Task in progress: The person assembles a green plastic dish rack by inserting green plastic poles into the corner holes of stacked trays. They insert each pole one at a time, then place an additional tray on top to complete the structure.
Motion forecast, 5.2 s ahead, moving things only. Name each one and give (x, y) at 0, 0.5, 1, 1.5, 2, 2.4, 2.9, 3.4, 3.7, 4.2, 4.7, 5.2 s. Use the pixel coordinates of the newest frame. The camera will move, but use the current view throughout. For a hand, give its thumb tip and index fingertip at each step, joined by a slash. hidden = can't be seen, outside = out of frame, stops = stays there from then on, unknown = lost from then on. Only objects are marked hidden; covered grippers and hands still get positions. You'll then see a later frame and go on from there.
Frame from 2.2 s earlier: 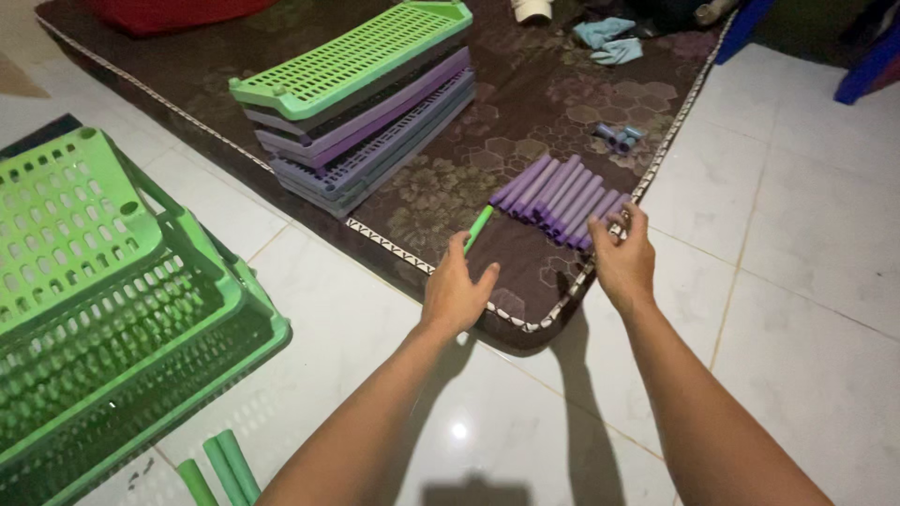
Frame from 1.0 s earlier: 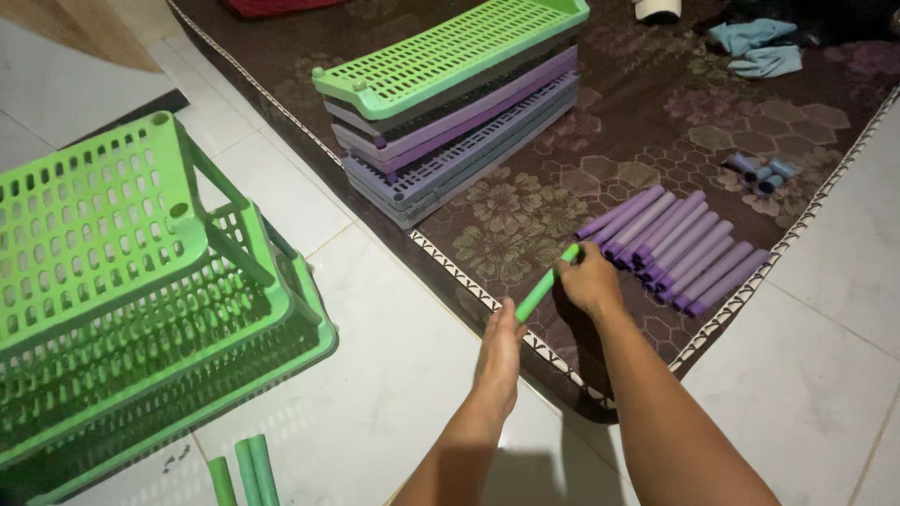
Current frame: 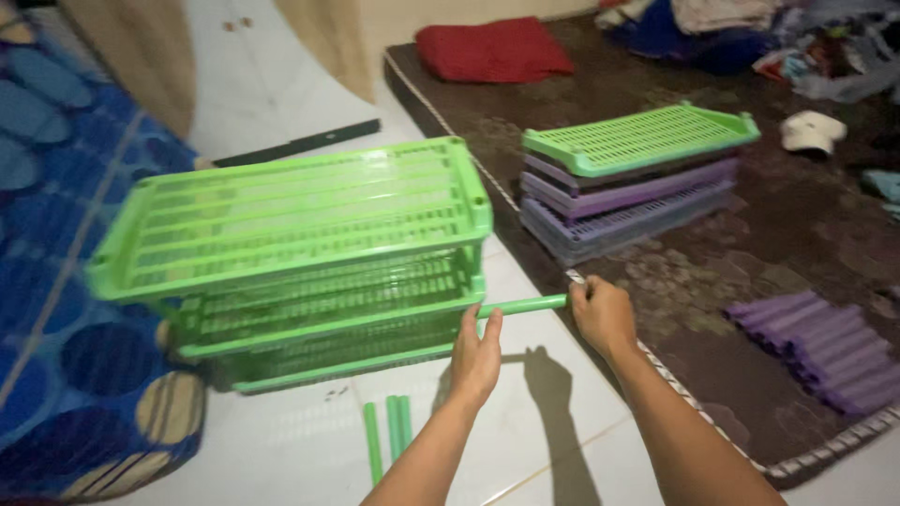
green plastic pole: (523, 305) (335, 369) (314, 364) (352, 361) (414, 387) (432, 467) (419, 486) (420, 482) (428, 470) (488, 455) (531, 441) (588, 424)
green plastic pole: (374, 444) (374, 444) (374, 444) (374, 444) (374, 444) (374, 444) (364, 481) (368, 482) (370, 472) (464, 459) (511, 449) (574, 447)
teal-green plastic pole: (394, 433) (394, 433) (394, 433) (394, 433) (394, 433) (394, 433) (394, 433) (394, 433) (394, 433) (472, 455) (514, 444) (574, 431)
green plastic pole: (405, 427) (405, 427) (405, 427) (405, 427) (405, 427) (405, 427) (405, 427) (405, 427) (405, 427) (481, 453) (523, 440) (582, 425)
left hand: (495, 311)/(475, 302) (333, 351)/(306, 346) (316, 350)/(290, 344) (354, 359)/(333, 359) (445, 421)/(429, 409) (421, 500)/(414, 501) outside outside/(369, 486) (382, 491)/(357, 475) outside/(470, 472) outside/(476, 493) (423, 493)/(445, 468)
right hand: (574, 281)/(581, 294) (409, 339)/(421, 356) (384, 352)/(395, 352) (407, 341)/(426, 321) (424, 365)/(444, 313) (435, 449)/(449, 436) (417, 468)/(430, 453) (423, 472)/(435, 450) (437, 471)/(441, 432) (467, 461)/(485, 414) (518, 456)/(509, 412) (573, 408)/(567, 377)

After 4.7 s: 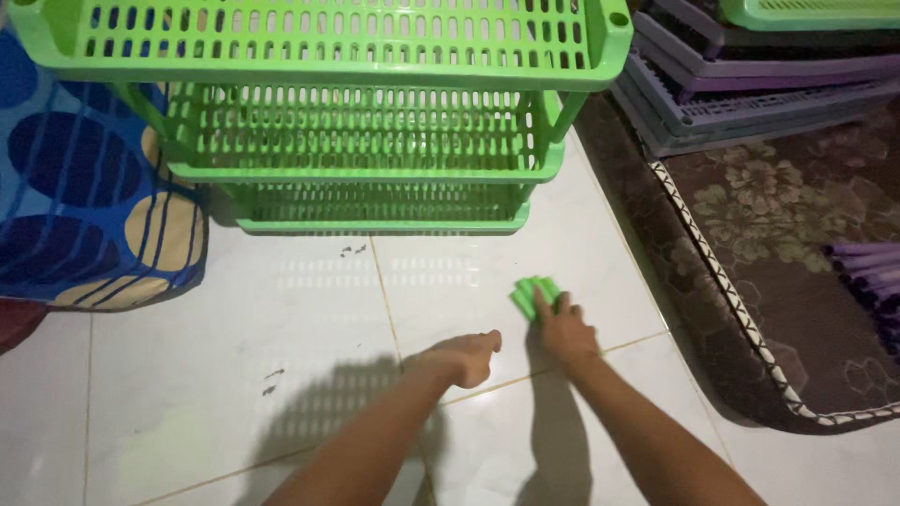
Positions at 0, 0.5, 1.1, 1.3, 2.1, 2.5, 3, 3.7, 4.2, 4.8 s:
green tiered plastic rack: (352, 101) (352, 101) (352, 101) (352, 101) (336, 100) (332, 96) (374, 93) (421, 109) (414, 102) (404, 93)
green plastic pole: (561, 312) (624, 310) stops
green plastic pole: (536, 318) (601, 328) (577, 322) stops
teal-green plastic pole: (543, 312) (607, 313) (587, 309) stops
green plastic pole: (553, 311) (617, 310) (611, 315) (611, 315) (611, 315) (611, 315) (611, 315) (611, 315) (611, 315) (593, 307)
left hand: (473, 363)/(493, 347) (444, 335)/(467, 320) (385, 226)/(376, 200) (329, 137)/(299, 121) (345, 96)/(304, 77) (347, 117)/(303, 88) (327, 112)/(324, 85) (320, 100)/(333, 82) stops
right hand: (538, 328)/(539, 287) (605, 298)/(607, 268) (573, 157)/(600, 129) (580, 109)/(602, 63) (498, 223)/(497, 178) (385, 281)/(415, 216) (341, 297)/(383, 214) (615, 306)/(623, 297) (621, 310)/(622, 310) (611, 319)/(618, 321)

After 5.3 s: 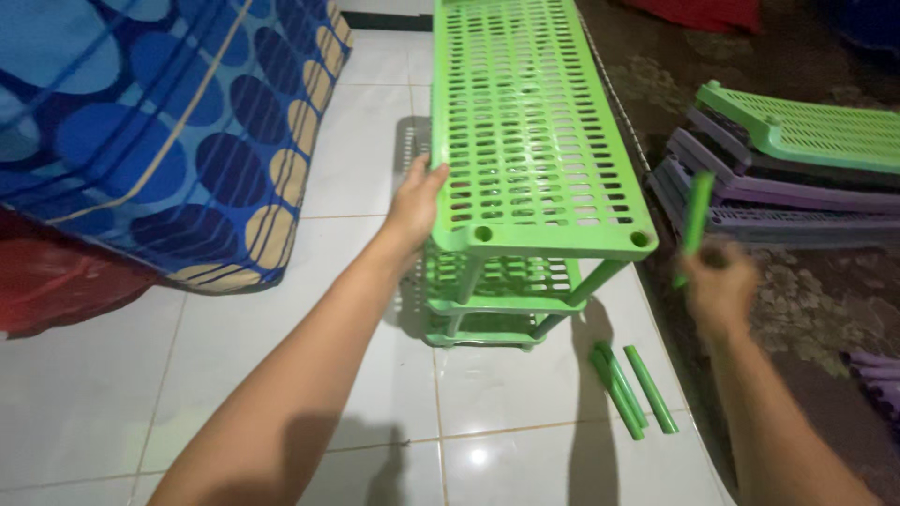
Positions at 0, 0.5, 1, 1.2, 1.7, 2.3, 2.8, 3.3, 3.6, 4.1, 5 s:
green tiered plastic rack: (527, 169) (508, 161) (506, 155) (509, 157) (511, 157) (511, 159) (512, 160) (521, 169) (517, 162) (511, 169) (516, 152)
green plastic pole: (692, 232) (583, 106) (540, 145) (544, 150) (574, 124) (525, 147) (476, 128) (484, 143) (479, 155) (469, 172) (476, 151)
right hand: (683, 257)/(694, 247) (578, 125)/(576, 135) (589, 118)/(568, 127) (614, 119)/(588, 121) (709, 76)/(657, 142) (561, 101)/(565, 155) (465, 95)/(495, 130) (476, 111)/(498, 144) (472, 123)/(490, 157) (471, 145)/(512, 165) (473, 113)/(507, 148)

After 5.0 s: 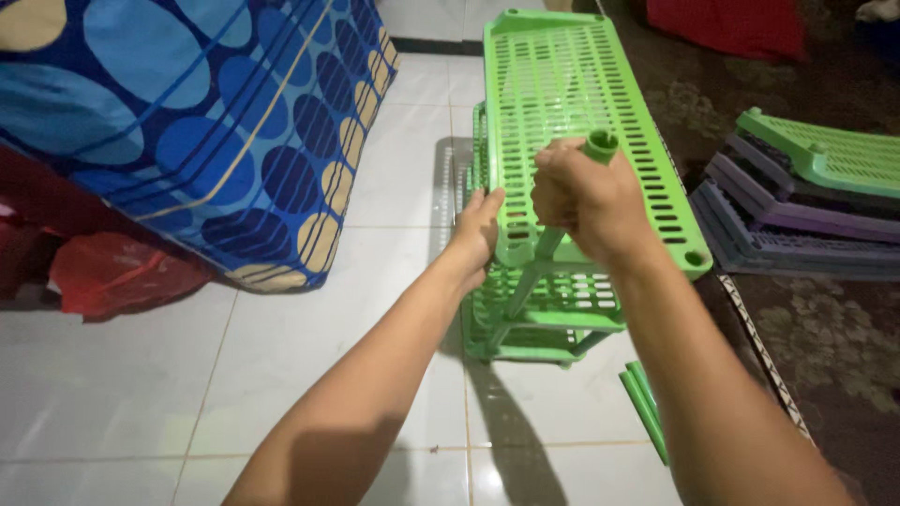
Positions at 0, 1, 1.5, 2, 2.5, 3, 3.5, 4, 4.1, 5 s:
green plastic pole: (574, 197) (575, 195) (584, 181) (620, 180) (622, 181) (619, 165) (611, 169) (618, 160) stops
left hand: (500, 190)/(505, 187) (571, 277)/(566, 269) (563, 266)/(563, 262) (574, 275)/(567, 277) (573, 275)/(568, 272) (577, 265)/(564, 272) (570, 265)/(563, 270) (574, 267)/(568, 266) (573, 267)/(568, 264) (572, 269)/(565, 272)
right hand: (548, 153)/(578, 185) (542, 177)/(565, 208) (589, 139)/(576, 155) (656, 86)/(659, 142) (651, 88)/(654, 153) (627, 78)/(638, 114) (610, 100)/(613, 117) (594, 109)/(612, 154) (597, 120)/(620, 164) (601, 114)/(613, 157)

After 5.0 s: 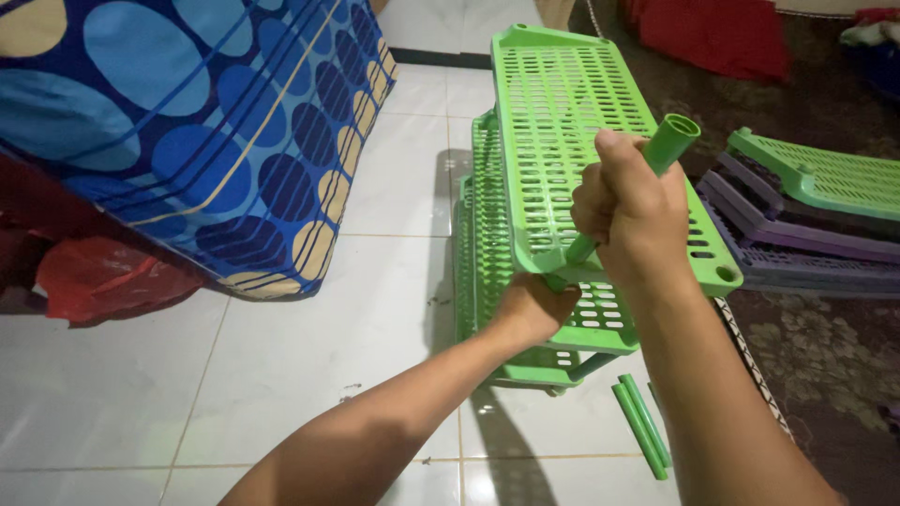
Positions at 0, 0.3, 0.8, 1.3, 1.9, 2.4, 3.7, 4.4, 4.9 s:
green plastic pole: (629, 190) (624, 198) (644, 196) (625, 200) (614, 211) (611, 222) (610, 195) (529, 115) (529, 115)
left hand: (574, 288)/(567, 290) (573, 289)/(566, 287) (577, 291)/(568, 298) (574, 293)/(567, 288) (570, 289)/(562, 283) (566, 291)/(561, 292) (553, 285)/(556, 271) (547, 296)/(535, 278) (541, 299)/(521, 305)
right hand: (610, 140)/(621, 182) (596, 132)/(599, 171) (644, 115)/(656, 165) (608, 145)/(621, 180) (600, 146)/(615, 185) (607, 154)/(605, 190) (552, 166)/(564, 201) (805, 149)/(804, 152) (654, 220)/(655, 208)

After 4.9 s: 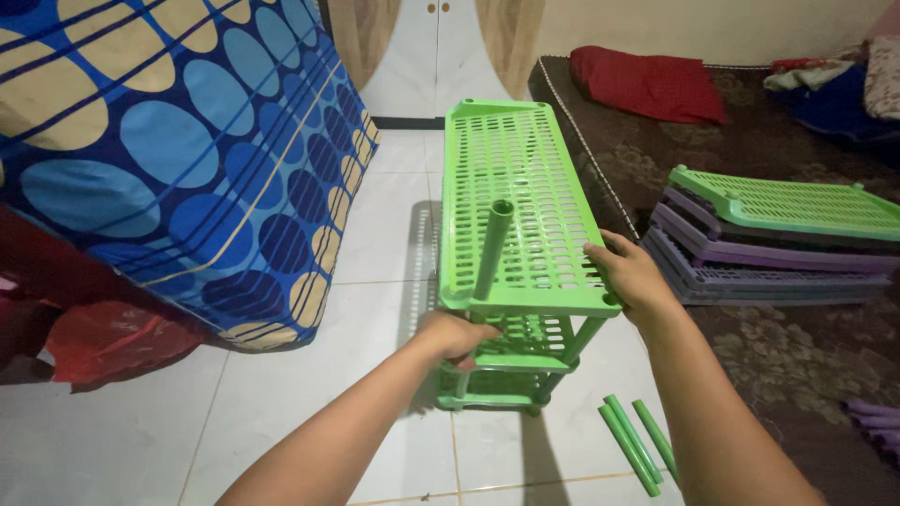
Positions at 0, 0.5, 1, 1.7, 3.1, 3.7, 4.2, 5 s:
green tiered plastic rack: (516, 253) (479, 231) (480, 220) (477, 219) (504, 251) (512, 245) (523, 243) (526, 233)
green plastic pole: (629, 450) (629, 450) (629, 450) (629, 450) (629, 450) (629, 450) (635, 432) (596, 441)
left hand: (500, 331)/(483, 339) (443, 284)/(426, 288) (488, 276)/(484, 295) (459, 242)/(438, 249) (371, 229)/(365, 226) (386, 227)/(371, 227) (412, 229)/(390, 233) (419, 226)/(399, 234)
right hand: (586, 247)/(587, 235) (550, 245)/(552, 235) (541, 237)/(549, 227) (504, 246)/(518, 237) (682, 225)/(681, 233) (638, 397)/(639, 383) (646, 458)/(649, 451) (602, 457)/(600, 434)

